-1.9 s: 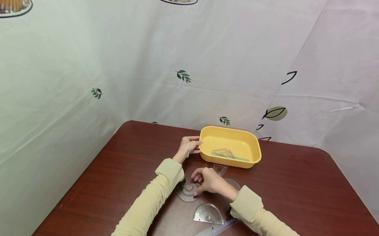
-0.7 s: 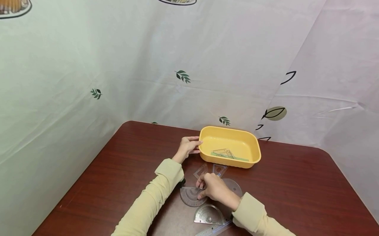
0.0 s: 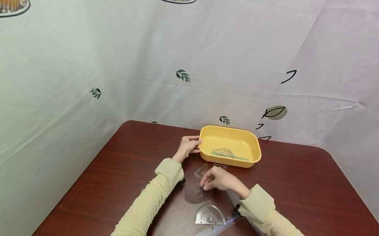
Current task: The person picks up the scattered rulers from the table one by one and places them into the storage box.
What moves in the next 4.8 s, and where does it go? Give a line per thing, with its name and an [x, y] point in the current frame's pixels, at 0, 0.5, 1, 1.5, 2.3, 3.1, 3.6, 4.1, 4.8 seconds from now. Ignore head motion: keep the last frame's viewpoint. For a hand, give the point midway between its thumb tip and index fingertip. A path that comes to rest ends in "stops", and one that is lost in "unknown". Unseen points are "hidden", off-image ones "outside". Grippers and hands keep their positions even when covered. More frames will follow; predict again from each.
small clear protractor: [198, 193] [206, 180] [215, 153] [220, 141] [222, 146] [221, 147] stops
clear set square with blue stripe: [221, 167] [221, 167] [221, 167] [221, 167] [221, 167] [221, 167] [221, 167] [221, 167] [213, 182]
right hand: [201, 191] [209, 177] [218, 154] [223, 144] [227, 151] [226, 147] [223, 147] [214, 172] [214, 178]

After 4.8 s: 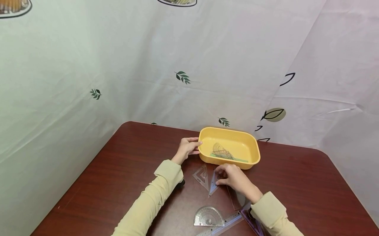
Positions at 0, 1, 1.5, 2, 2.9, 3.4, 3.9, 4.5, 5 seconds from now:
clear set square with blue stripe: [214, 183] [214, 184] [215, 183] [225, 167] [228, 151] [226, 154] stops
right hand: [213, 180] [218, 178] [220, 179] [229, 165] [234, 150] [231, 154] [232, 156] [230, 152] [228, 161]

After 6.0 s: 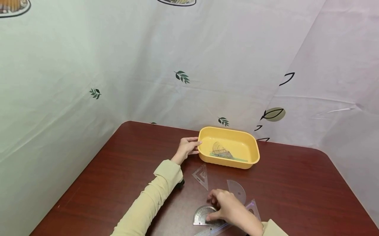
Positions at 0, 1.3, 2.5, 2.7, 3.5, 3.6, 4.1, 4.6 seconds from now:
large clear protractor: [207, 216] [208, 214] [223, 167] [224, 158] [225, 149] [225, 150] [224, 153] [223, 153]
right hand: [205, 215] [209, 211] [227, 163] [228, 154] [229, 145] [229, 146] [228, 150] [228, 151]

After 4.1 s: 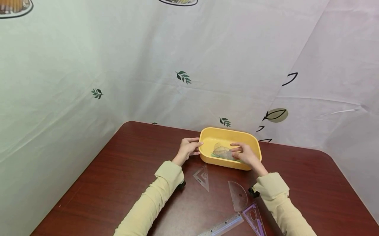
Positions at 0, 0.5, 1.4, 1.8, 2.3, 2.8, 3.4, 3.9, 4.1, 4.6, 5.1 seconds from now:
clear straight ruler with blue stripe: [221, 229] [221, 229] [221, 229] [221, 229] [221, 229] [221, 229] [219, 229] [218, 230] [219, 230] [216, 229] [217, 212]
right hand: [230, 151] [229, 152] [223, 163] [219, 179] [219, 207] [221, 228] [222, 232] [223, 234] [223, 234] [220, 228] [224, 211]

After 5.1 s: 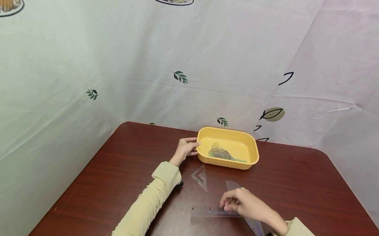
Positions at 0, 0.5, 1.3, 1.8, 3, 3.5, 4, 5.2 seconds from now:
clear straight ruler with blue stripe: [216, 212] [229, 175] [230, 154] [227, 155] stops
frosted clear protractor: [233, 186] [233, 186] [233, 186] [233, 186] [233, 186] [233, 186] [233, 186] [235, 196]
right hand: [222, 211] [234, 176] [236, 153] [231, 156] [230, 153] [228, 161] [229, 181] [232, 197]

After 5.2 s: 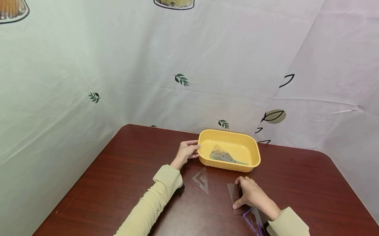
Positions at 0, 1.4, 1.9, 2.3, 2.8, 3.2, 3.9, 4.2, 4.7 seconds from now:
frosted clear protractor: [236, 198] [237, 198] [238, 198] [238, 198] [237, 195] [231, 189] [228, 163] [228, 154] [229, 155]
right hand: [233, 200] [230, 202] [231, 201] [232, 200] [229, 186] [229, 177] [234, 153] [237, 148] [240, 152]

